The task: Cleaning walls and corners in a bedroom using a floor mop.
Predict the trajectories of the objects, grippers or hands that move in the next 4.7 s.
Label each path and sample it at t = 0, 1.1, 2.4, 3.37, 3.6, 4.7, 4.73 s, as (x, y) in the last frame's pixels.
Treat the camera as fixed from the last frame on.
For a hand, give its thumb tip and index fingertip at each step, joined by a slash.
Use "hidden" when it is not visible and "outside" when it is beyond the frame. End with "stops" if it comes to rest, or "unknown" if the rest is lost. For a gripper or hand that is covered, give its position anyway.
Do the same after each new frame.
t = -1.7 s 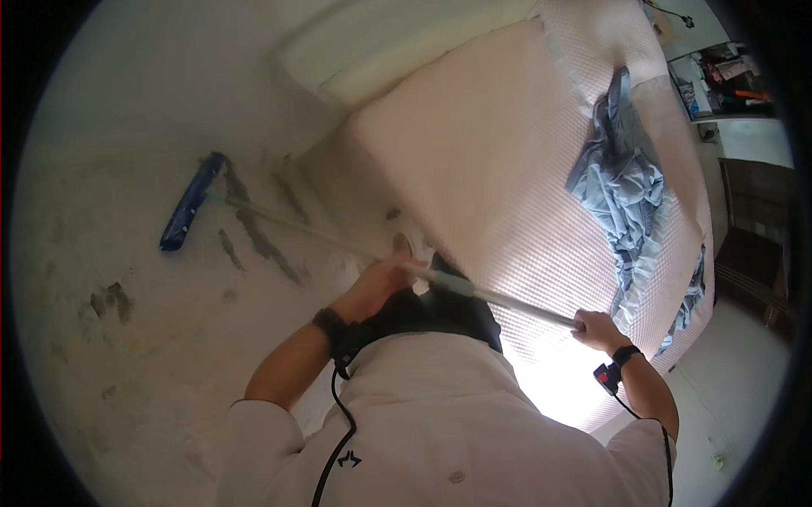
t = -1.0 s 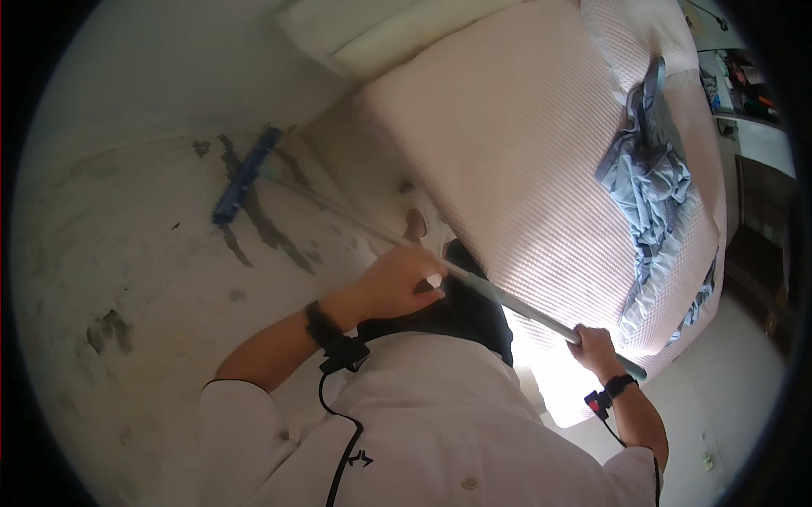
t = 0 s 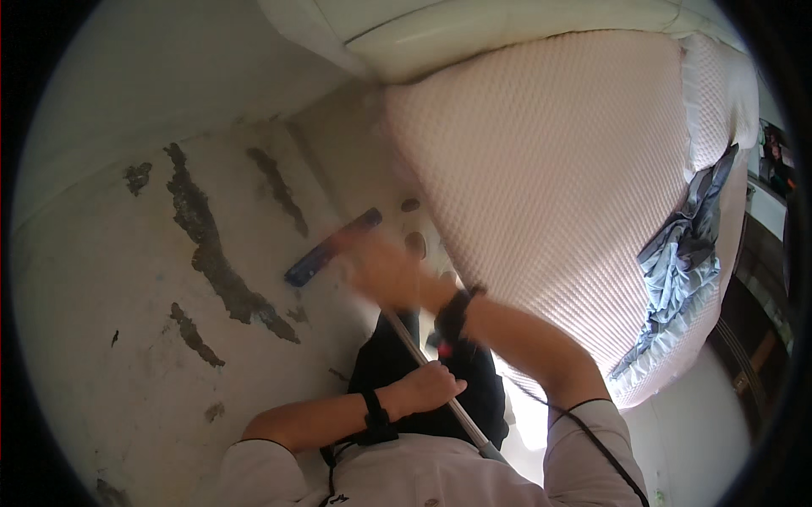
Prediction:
blue-headed floor mop with metal pole: (412, 349) (385, 292) (393, 275) (398, 288) (394, 275) (403, 282) (401, 281)
left hand: (449, 392)/(448, 389) (429, 344)/(429, 340) (441, 332)/(438, 331) (434, 322)/(433, 318) (432, 319)/(429, 319) (481, 399)/(479, 391) (481, 402)/(479, 394)
right hand: (383, 274)/(374, 249) (531, 118)/(541, 86) (360, 12)/outside (382, 121)/(329, 121) (430, 94)/(345, 85) (332, 139)/(338, 134) (332, 138)/(340, 133)

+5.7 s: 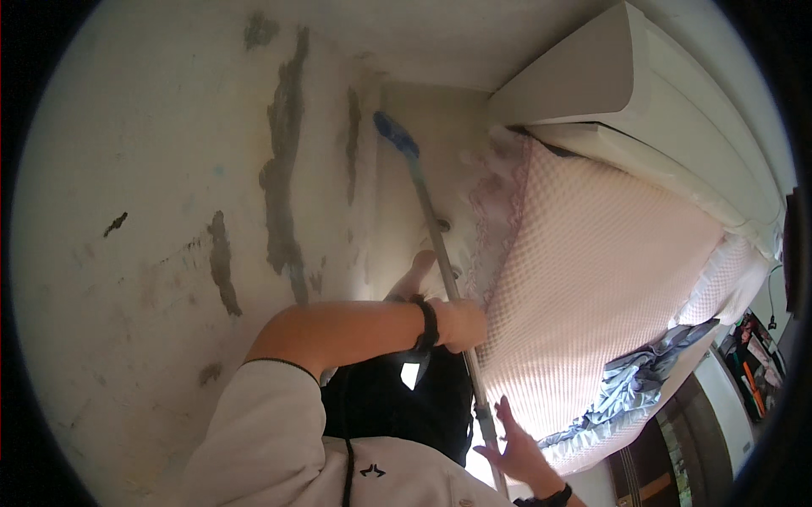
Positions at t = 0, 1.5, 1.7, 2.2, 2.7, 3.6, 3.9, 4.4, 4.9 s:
blue-headed floor mop with metal pole: (449, 281) (481, 290) (468, 318) (442, 323) (457, 303) (457, 311) (424, 260) (438, 272) (440, 271)
left hand: (455, 340)/(455, 336) (417, 245)/(409, 210) (395, 193)/(389, 174) (384, 206)/(385, 191) (390, 189)/(385, 161) (356, 108)/(348, 86) (339, 86)/(328, 67) (355, 92)/(354, 79) (375, 87)/(372, 69)
right hand: (475, 451)/(510, 399) (511, 477)/(520, 460) outside/(518, 491) outside/(504, 498) (493, 475)/(498, 459) (488, 440)/(492, 424) (480, 426)/(481, 410) (416, 296)/(416, 293) (409, 297)/(410, 294)

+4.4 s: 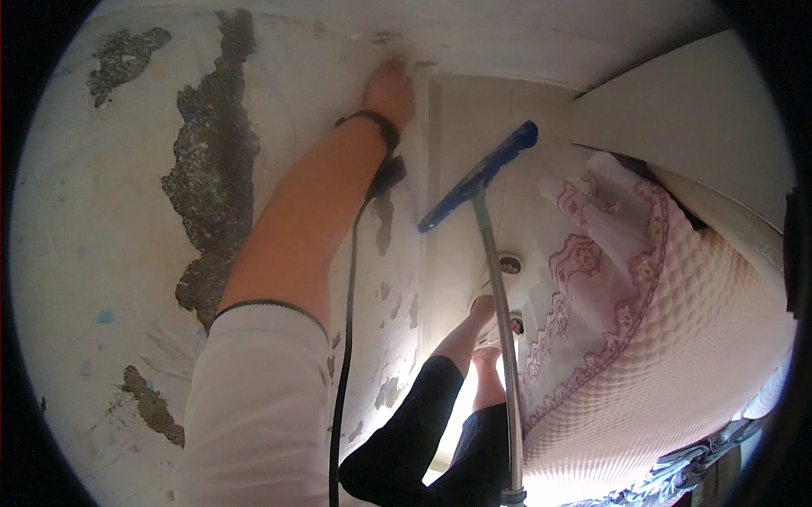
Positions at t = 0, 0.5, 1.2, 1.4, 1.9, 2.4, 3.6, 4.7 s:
blue-headed floor mop with metal pole: (504, 319) (507, 320) (506, 317) (521, 327) (502, 317) (521, 322) (528, 320) (529, 329)
left hand: (401, 93)/(400, 76) (431, 86)/(424, 62) (409, 76)/(415, 69) (445, 74)/(449, 69) (399, 59)/(396, 51) (429, 76)/(396, 62) (512, 289)/(520, 286) (533, 276)/(518, 242)
right hand: (474, 345)/(475, 342) (466, 348)/(468, 343) (457, 350)/(462, 346) (474, 359)/(479, 358) (458, 352)/(465, 353) (475, 353)/(477, 358) (498, 494)/(501, 470) (489, 496)/(514, 474)

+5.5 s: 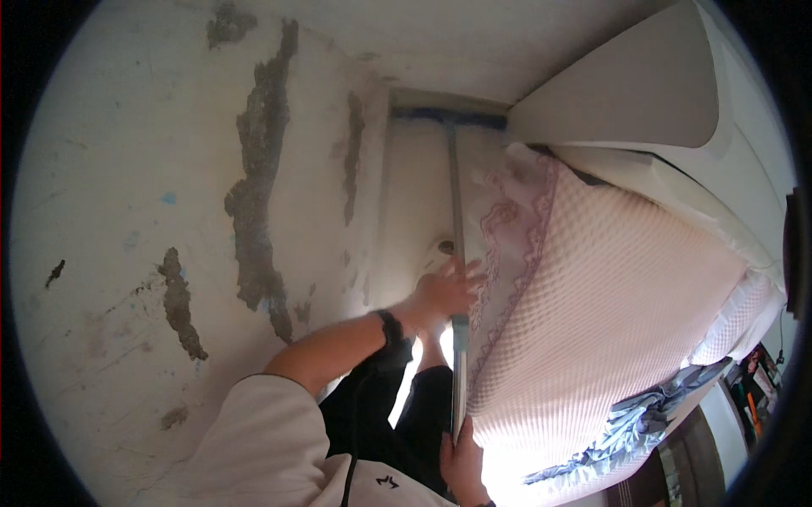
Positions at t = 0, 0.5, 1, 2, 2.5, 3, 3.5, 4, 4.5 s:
blue-headed floor mop with metal pole: (459, 285) (456, 313) (463, 292) (433, 423) (449, 386) (430, 439) (423, 454) (422, 421) (416, 467)
left hand: (459, 308)/(464, 299) (455, 325)/(460, 323) (463, 318)/(489, 312) (435, 446)/(439, 442) (452, 378)/(465, 371) (430, 454)/(435, 448) (429, 474)/(433, 468) (424, 420)/(433, 413) (418, 485)/(423, 479)
right hand: (444, 437)/(471, 412) (443, 457)/(465, 436) (457, 406)/(479, 377) outside (432, 470)/(460, 446) outside outside (414, 484)/(428, 470) outside

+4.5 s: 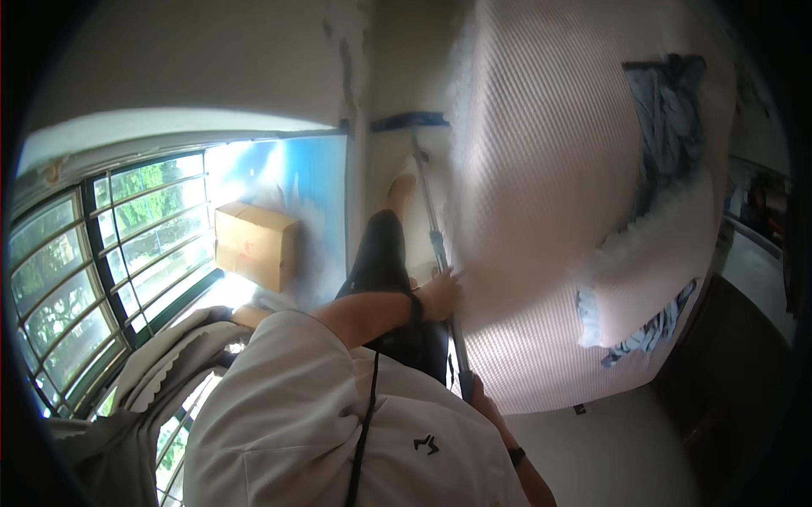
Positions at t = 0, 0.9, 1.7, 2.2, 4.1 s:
blue-headed floor mop with metal pole: (440, 253) (430, 172) (441, 305) (437, 157) (423, 370)
left hand: (448, 311)/(453, 301) (437, 191)/(447, 178) (452, 375)/(451, 371) (450, 187)/(451, 186) (430, 406)/(432, 400)
right hand: (460, 401)/(477, 374) (434, 289)/(454, 259) (460, 465)/(478, 442) (467, 302)/(480, 261) (437, 460)/(451, 442)

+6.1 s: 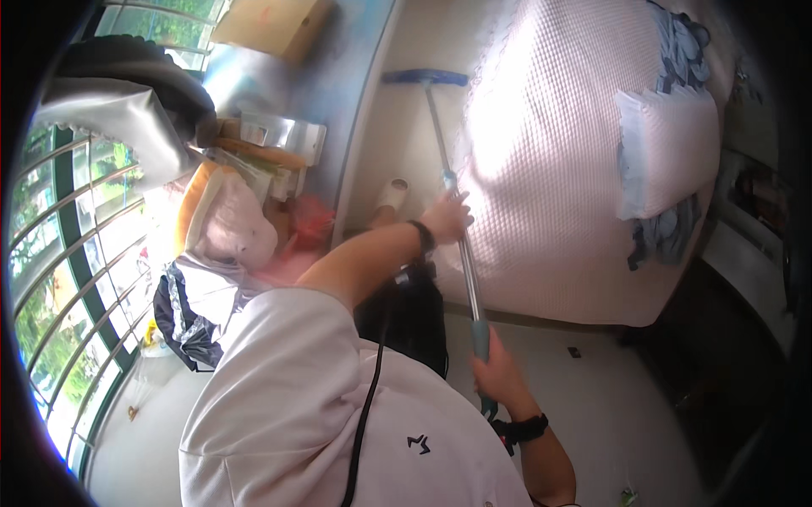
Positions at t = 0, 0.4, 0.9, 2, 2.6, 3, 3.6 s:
blue-headed floor mop with metal pole: (454, 203) (446, 281) (489, 205) (436, 292) (483, 230) (464, 219) (462, 324)
left hand: (457, 230)/(464, 225) (455, 323)/(458, 313) (499, 239)/(520, 215) (452, 325)/(452, 319) (496, 236)/(493, 230) (482, 217)/(485, 216) (476, 282)/(481, 270)
right hand: (477, 359)/(486, 329) (491, 429)/(497, 399) (515, 352)/(523, 319) (477, 360)/(491, 323) (554, 433)/(572, 397) (534, 411)/(531, 391) (543, 458)/(535, 449)

